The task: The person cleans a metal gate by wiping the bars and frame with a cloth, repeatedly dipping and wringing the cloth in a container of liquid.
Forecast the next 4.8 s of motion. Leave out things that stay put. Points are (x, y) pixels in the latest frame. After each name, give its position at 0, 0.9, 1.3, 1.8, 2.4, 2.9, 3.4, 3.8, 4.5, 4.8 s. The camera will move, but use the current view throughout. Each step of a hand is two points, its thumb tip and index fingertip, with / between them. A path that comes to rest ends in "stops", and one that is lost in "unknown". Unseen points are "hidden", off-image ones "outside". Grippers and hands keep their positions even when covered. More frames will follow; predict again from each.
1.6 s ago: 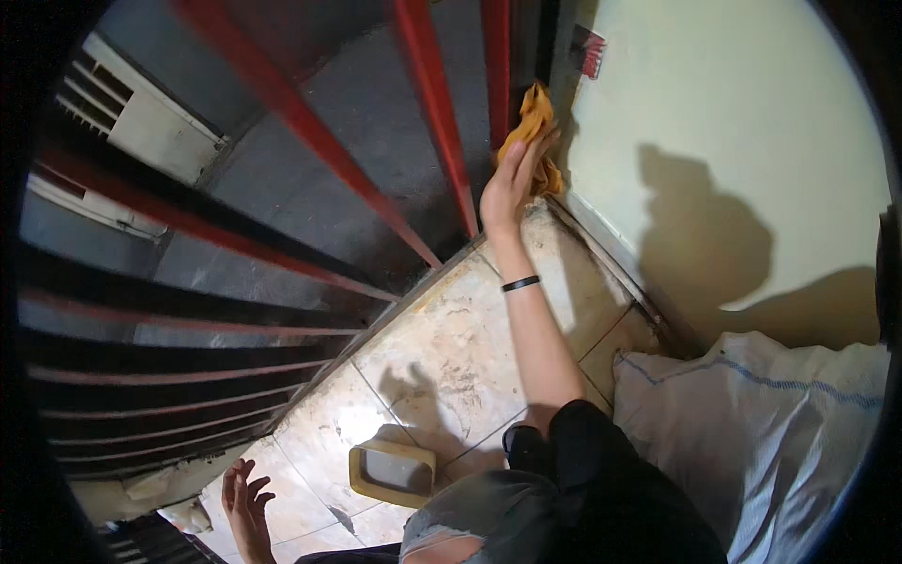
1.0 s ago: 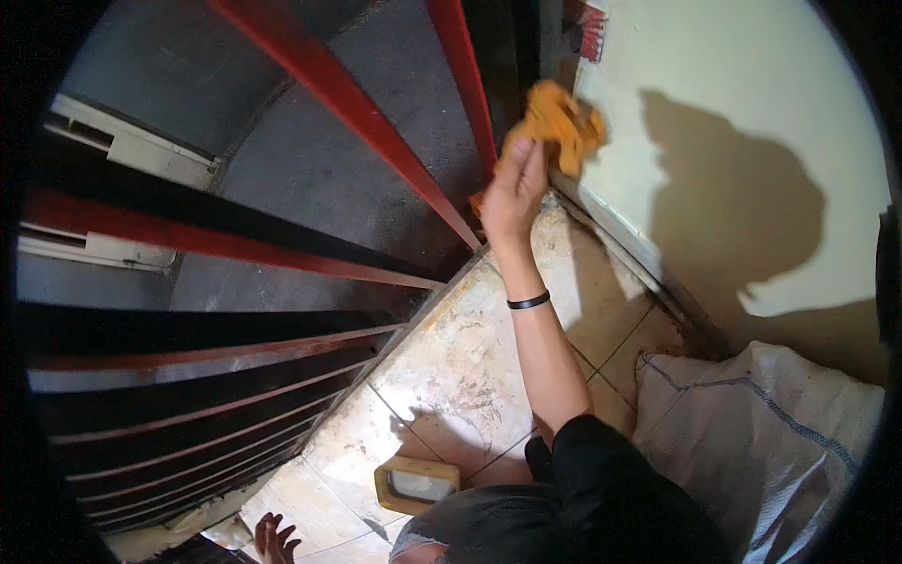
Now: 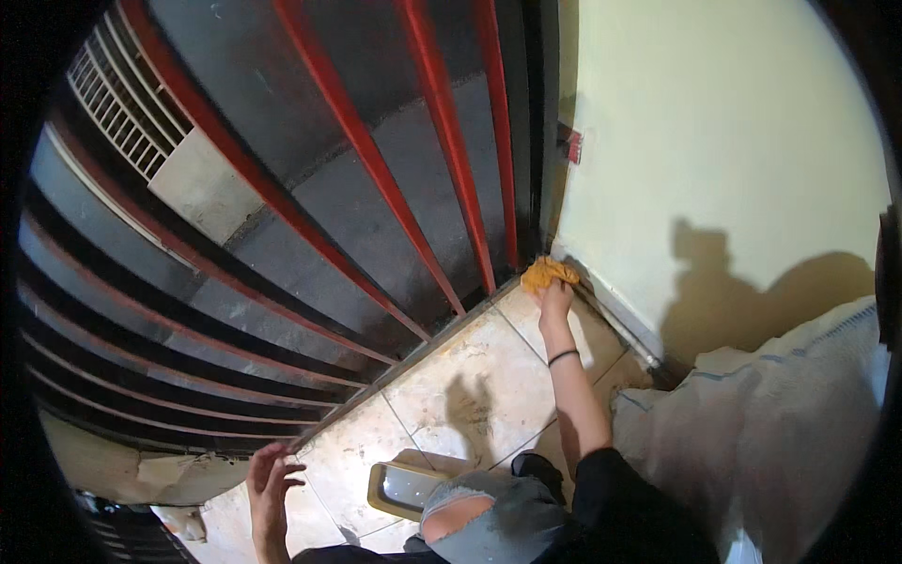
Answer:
orange cleaning cloth: (547, 275) (454, 360) (514, 370) (493, 368) (470, 335) (572, 222) (545, 247) (545, 239) (547, 189) (542, 253)
left hand: (283, 461)/(279, 447) (421, 338)/(426, 329) (490, 351)/(496, 320) (476, 356)/(459, 346) (469, 337)/(475, 328) (455, 384)/(455, 368) (407, 420)/(409, 403) (404, 419)/(404, 402) (394, 403)/(393, 388) (390, 401)/(389, 387)
right hand: (552, 272)/(549, 265) (506, 394)/(522, 389) (567, 381)/(573, 364) (507, 357)/(503, 350) (497, 330)/(503, 326) (553, 248)/(573, 218) (552, 267)/(539, 256) (548, 265)/(540, 257) (550, 215)/(539, 196) (549, 270)/(542, 253)

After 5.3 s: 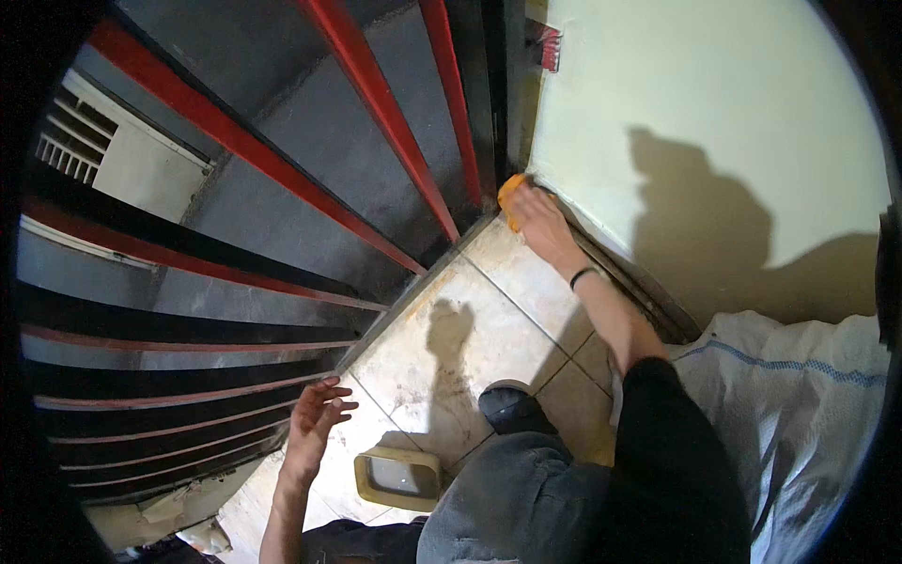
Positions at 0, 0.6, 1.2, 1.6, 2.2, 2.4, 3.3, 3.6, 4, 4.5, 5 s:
orange cleaning cloth: (510, 195) (507, 212) (528, 211) (530, 153) (525, 177) (526, 79) (410, 335) (437, 331) (455, 350) (454, 288) (508, 258)
left hand: (339, 402)/(339, 383) (329, 393)/(331, 380) (316, 394)/(318, 382) (324, 387)/(327, 375) (326, 387)/(328, 373) (317, 393)/(318, 379) (394, 385)/(365, 303) (431, 353)/(408, 287) (413, 313)/(419, 299) (442, 363)/(440, 302) (358, 411)/(371, 307)
right hand: (526, 217)/(515, 195) (502, 227)/(502, 208) (528, 205)/(527, 195) (540, 162)/(536, 153) (533, 151)/(527, 158) (546, 75)/(539, 63) (422, 292)/(420, 284) (481, 264)/(497, 256) (488, 290)/(476, 284) (606, 149)/(559, 109) (539, 200)/(517, 196)

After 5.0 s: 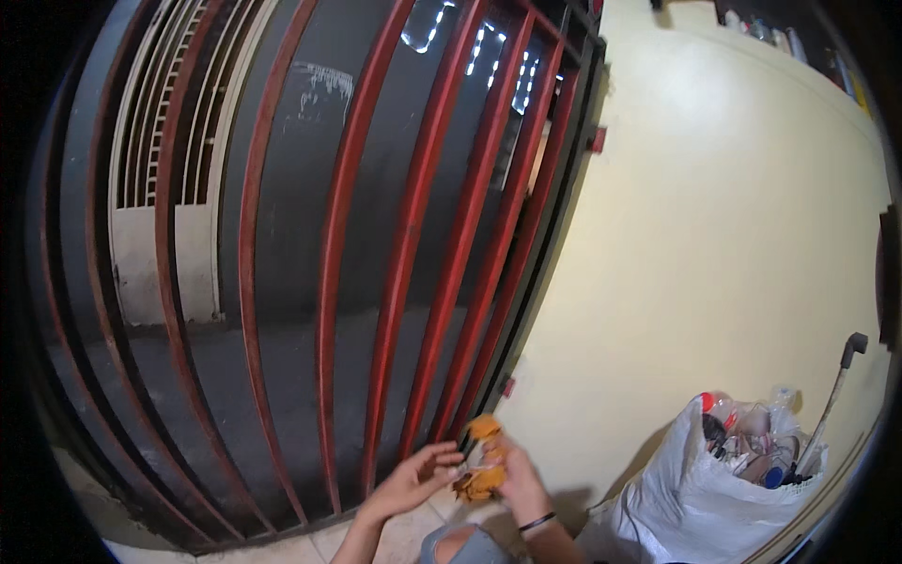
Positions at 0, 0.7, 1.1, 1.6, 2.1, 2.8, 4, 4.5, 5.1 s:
orange cleaning cloth: (481, 460) (523, 383) (508, 384) (495, 391) (505, 389) (507, 390) (502, 387) (500, 382) (499, 401)
left hand: (451, 468)/(454, 445) (440, 468)/(440, 446) (444, 465)/(444, 445) (441, 465)/(441, 452) (445, 470)/(446, 458) (452, 470)/(456, 459) (439, 475)/(436, 474) (435, 486)/(434, 481) (436, 483)/(434, 482)
right hand: (498, 437)/(489, 436) (529, 379)/(537, 369) (506, 387)/(508, 367) (500, 394)/(505, 374) (509, 394)/(505, 377) (511, 388)/(502, 373) (499, 401)/(506, 388) (495, 404)/(505, 389) (494, 414)/(505, 398)

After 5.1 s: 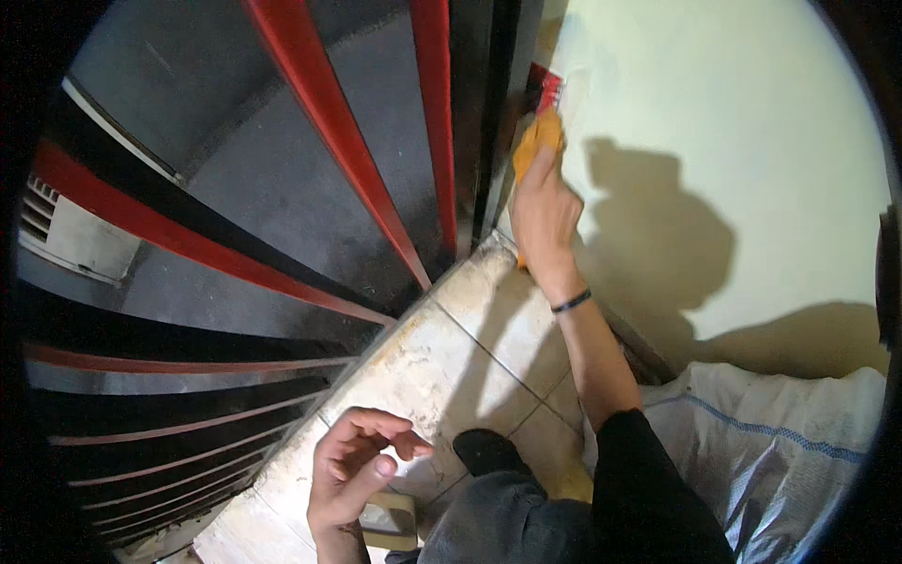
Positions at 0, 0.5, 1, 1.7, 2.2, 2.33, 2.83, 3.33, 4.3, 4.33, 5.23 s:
orange cleaning cloth: (537, 142) (536, 149) (545, 138) (552, 197) (544, 129) (533, 143) (525, 169) (493, 211) outside outside (391, 508)
left hand: (394, 464)/(401, 428) (400, 461)/(408, 423) (418, 455)/(426, 419) (399, 466)/(408, 430) (371, 474)/(386, 437) (372, 467)/(388, 434) (352, 511)/(360, 458) (359, 490)/(359, 442) outside/(319, 551) outside/(322, 546) (382, 508)/(378, 499)
right hand: (531, 170)/(551, 137) (529, 177)/(552, 147) (546, 146)/(562, 85) (526, 118)/(533, 99) (539, 160)/(547, 108) (533, 186)/(550, 126) (510, 192)/(541, 139) (487, 211)/(507, 177) outside/(274, 563) outside/(280, 563) (397, 518)/(391, 505)

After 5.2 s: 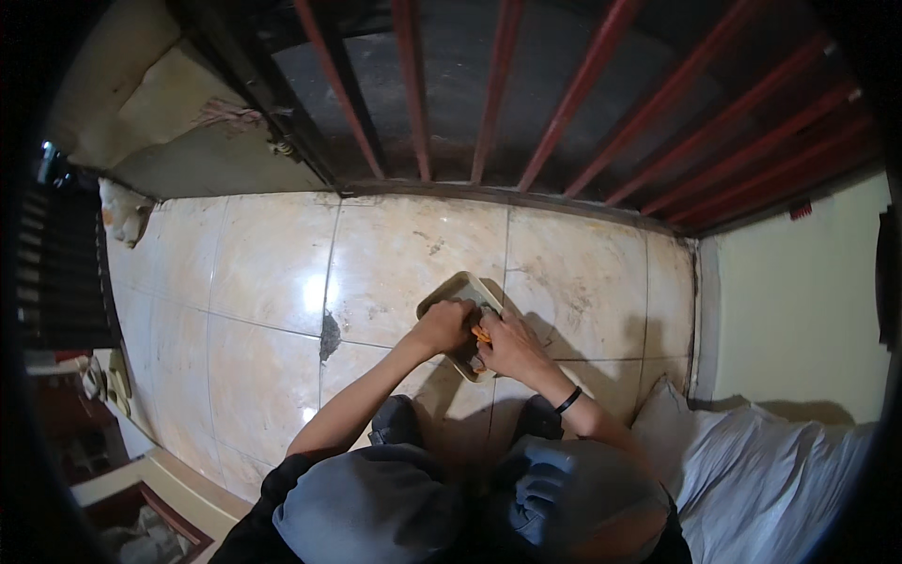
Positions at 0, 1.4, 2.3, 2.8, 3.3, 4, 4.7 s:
orange cleaning cloth: (481, 334) (469, 346) (473, 325) (473, 327) (477, 324) (461, 324) (456, 331)
left hand: (467, 328)/(469, 318) (455, 309)/(481, 312) (465, 304)/(494, 312) (463, 312)/(488, 315) (468, 306)/(493, 313) (471, 328)/(473, 346) (475, 343)/(471, 336)
right hand: (483, 346)/(494, 330) (460, 314)/(467, 308) (459, 312)/(454, 313) (463, 310)/(458, 321) (470, 309)/(469, 322) (453, 304)/(444, 299) (447, 304)/(463, 301)

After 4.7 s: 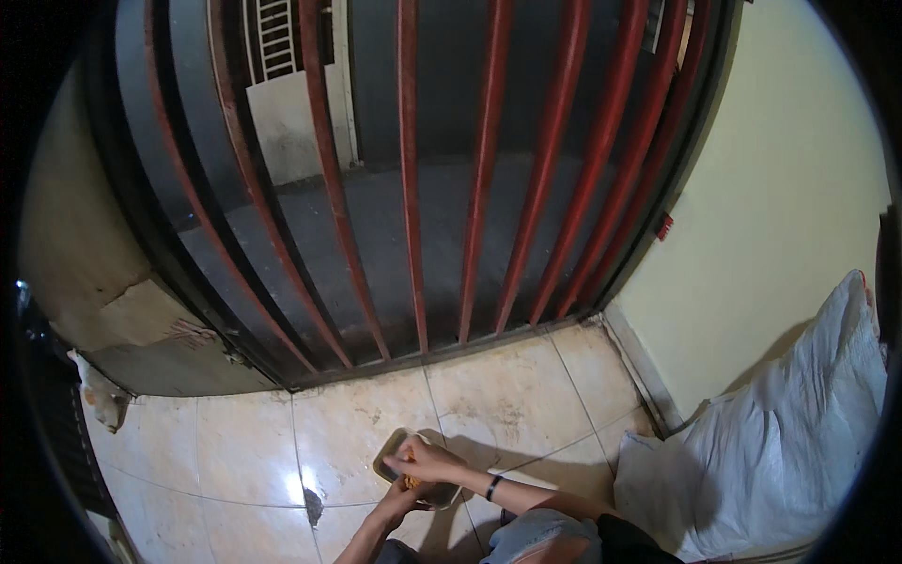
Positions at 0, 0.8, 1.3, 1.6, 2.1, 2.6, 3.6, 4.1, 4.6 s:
orange cleaning cloth: (411, 475) (402, 316) (425, 354) (438, 351) (457, 352) (463, 299) (547, 374) (619, 317) (556, 353)
left hand: (429, 479)/(427, 476) (384, 329)/(362, 318) (443, 403)/(440, 349) (420, 360)/(422, 340) (416, 346)/(373, 303) (435, 356)/(440, 356) (547, 393)/(494, 343) (600, 304)/(595, 323) (533, 315)/(526, 322)
right hand: (394, 456)/(409, 452) (441, 315)/(433, 306) (429, 343)/(448, 349) (443, 338)/(481, 322) (490, 315)/(494, 289) (482, 286)/(498, 214) (592, 356)/(589, 312) (642, 313)/(645, 302) (599, 334)/(573, 333)

